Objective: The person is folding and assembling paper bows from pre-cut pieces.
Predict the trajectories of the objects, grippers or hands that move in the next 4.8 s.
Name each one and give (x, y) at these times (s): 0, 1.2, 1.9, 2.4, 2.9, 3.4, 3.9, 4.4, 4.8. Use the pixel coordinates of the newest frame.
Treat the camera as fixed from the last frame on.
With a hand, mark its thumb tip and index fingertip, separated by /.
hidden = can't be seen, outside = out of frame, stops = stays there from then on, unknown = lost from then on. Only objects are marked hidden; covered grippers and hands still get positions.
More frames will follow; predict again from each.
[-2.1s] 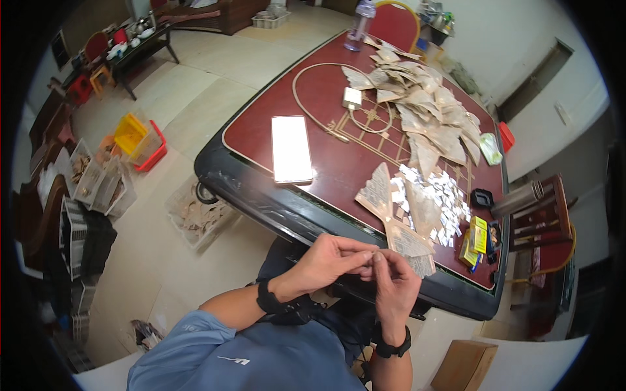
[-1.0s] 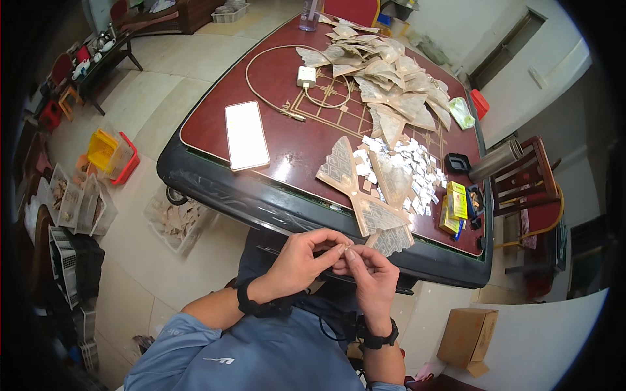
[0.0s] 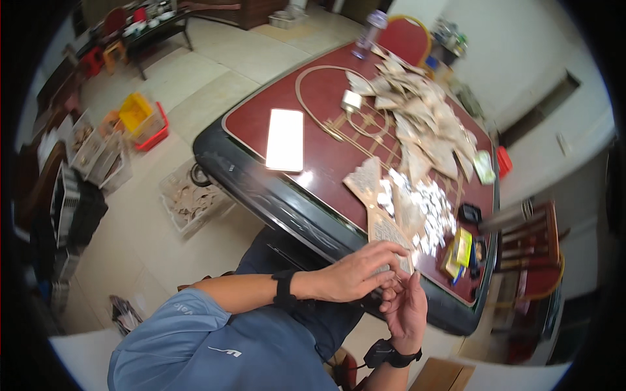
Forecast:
beige lace bow: (373, 206) (387, 206) (353, 209) (353, 237) (354, 243) (132, 161) hidden hidden hidden
small white-backed adhesive tab: hidden hidden hidden hidden hidden hidden (429, 254) (395, 255) (379, 256)
left hand: (392, 277)/(402, 272) (385, 206)/(370, 199) (356, 207)/(367, 209) (347, 226)/(362, 230) (355, 242)/(365, 238) (135, 157)/(140, 148) (226, 164)/(237, 156) (391, 257)/(397, 252) (370, 255)/(376, 249)
right hand: (417, 275)/(393, 270) (410, 209)/(414, 206) (403, 269)/(405, 261) (366, 251)/(375, 234) (359, 251)/(365, 246) (430, 265)/(437, 259) (430, 255)/(435, 256) (398, 260)/(399, 257) (382, 262)/(383, 259)

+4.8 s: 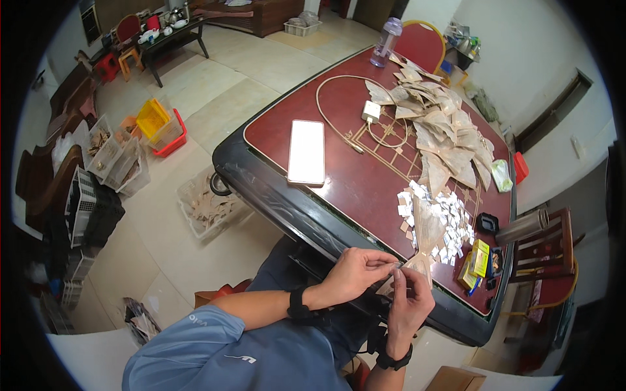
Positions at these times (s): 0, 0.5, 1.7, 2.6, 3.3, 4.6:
beige lace bow: (424, 254) (424, 254) (424, 254) (424, 254) (424, 254) (402, 256)
small white-backed adhesive tab: (398, 267) (393, 272) (392, 276) (392, 290) (415, 298) (424, 278)
left hand: (389, 266)/(395, 260) (388, 278)/(398, 268) (388, 275)/(392, 273) (389, 292)/(392, 289) (410, 303)/(415, 301) (396, 254)/(409, 247)
right hand: (401, 273)/(402, 271) (396, 275)/(395, 272) (395, 279)/(389, 275) (393, 297)/(387, 288) (429, 306)/(416, 297) (424, 286)/(427, 278)

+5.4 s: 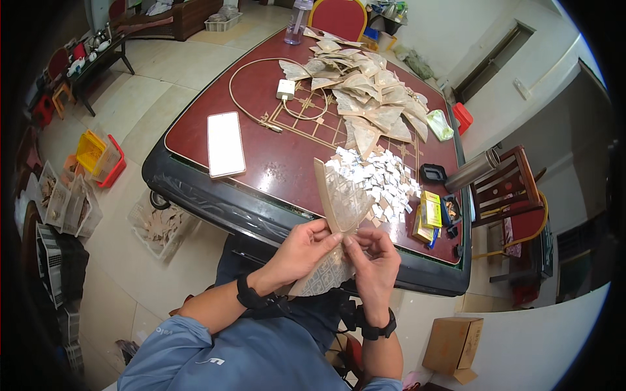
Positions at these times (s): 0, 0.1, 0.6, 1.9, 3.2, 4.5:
beige lace bow: (342, 235) (336, 235) (97, 187) hidden hidden hidden
bunch of beige lace bows: hidden hidden (367, 117) (372, 125) (322, 167) (299, 164)
left hand: (339, 235)/(350, 228) (334, 235)/(343, 228) (91, 188)/(98, 181) (214, 198)/(230, 193) (270, 183)/(295, 187) (169, 265)/(167, 231)
right hand: (349, 240)/(355, 230) (345, 242)/(350, 232) (414, 218)/(409, 214) (391, 113)/(400, 116) (357, 119)/(373, 116) (394, 207)/(400, 202)

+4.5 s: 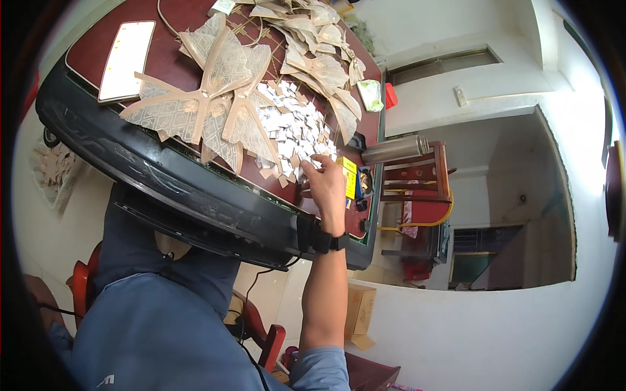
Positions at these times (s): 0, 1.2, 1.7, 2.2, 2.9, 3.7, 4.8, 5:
beige lace bow: (207, 92) (207, 92) (207, 92) (207, 92) (207, 92) (207, 92) (205, 82) (198, 147)
small white-backed adhesive tab: (311, 162) (223, 189) (226, 208) (226, 215) (222, 220) (238, 221) (262, 208) (261, 213)
right hand: (306, 166)/(313, 162) (228, 202)/(229, 196) (230, 212)/(231, 207) (230, 219)/(225, 214) (225, 231)/(225, 218) (270, 246)/(268, 244) (266, 218)/(267, 207) (266, 222)/(268, 213)

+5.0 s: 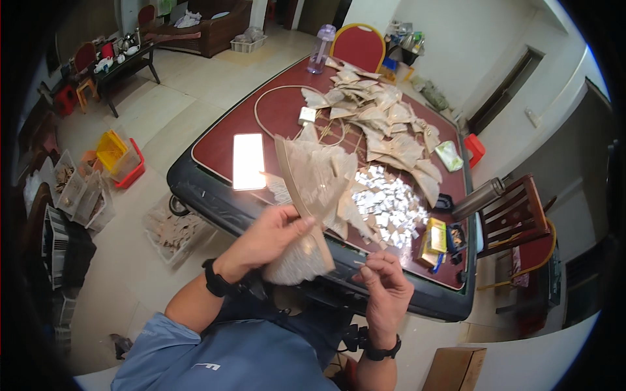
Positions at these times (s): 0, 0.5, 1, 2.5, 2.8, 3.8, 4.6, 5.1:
beige lace bow: (313, 223) (316, 252) (215, 221) hidden hidden hidden hidden hidden
small white-backed adhesive tab: hidden hidden hidden (378, 255) (385, 242) (346, 273) stops
left hand: (312, 219)/(321, 219) (308, 240)/(323, 253) (220, 224)/(221, 218) (376, 260)/(381, 252) (381, 240)/(385, 230) (342, 277)/(350, 266) (338, 272)/(345, 269) (333, 267)/(337, 266)
right hand: (363, 269)/(363, 263) (328, 256)/(334, 243) (366, 260)/(367, 254) (385, 258)/(382, 257) (387, 247)/(384, 243) (351, 275)/(351, 270) (345, 276)/(342, 272) (350, 288)/(347, 282)

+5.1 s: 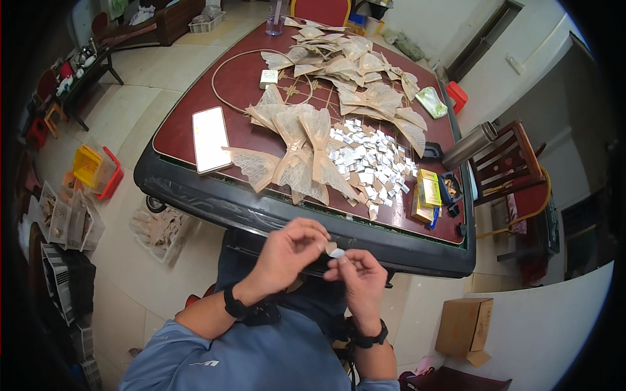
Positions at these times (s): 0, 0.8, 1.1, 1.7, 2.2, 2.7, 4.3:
beige lace bow: (319, 152) (319, 152) (322, 149) (322, 227) (302, 221) (311, 237) hidden
small white-backed adhesive tab: (332, 248) (359, 221) (362, 228) hidden hidden hidden hidden
left hand: (318, 239)/(323, 238) (340, 200)/(333, 182) (337, 185)/(318, 146) (309, 263)/(329, 206) (315, 235)/(329, 224) (302, 232)/(321, 216) (237, 195)/(248, 186)
right hand: (342, 260)/(338, 253) (365, 221)/(364, 208) (370, 229)/(370, 221) (417, 231)/(412, 221) (344, 244)/(346, 236) (329, 239)/(336, 219) (375, 216)/(381, 214)

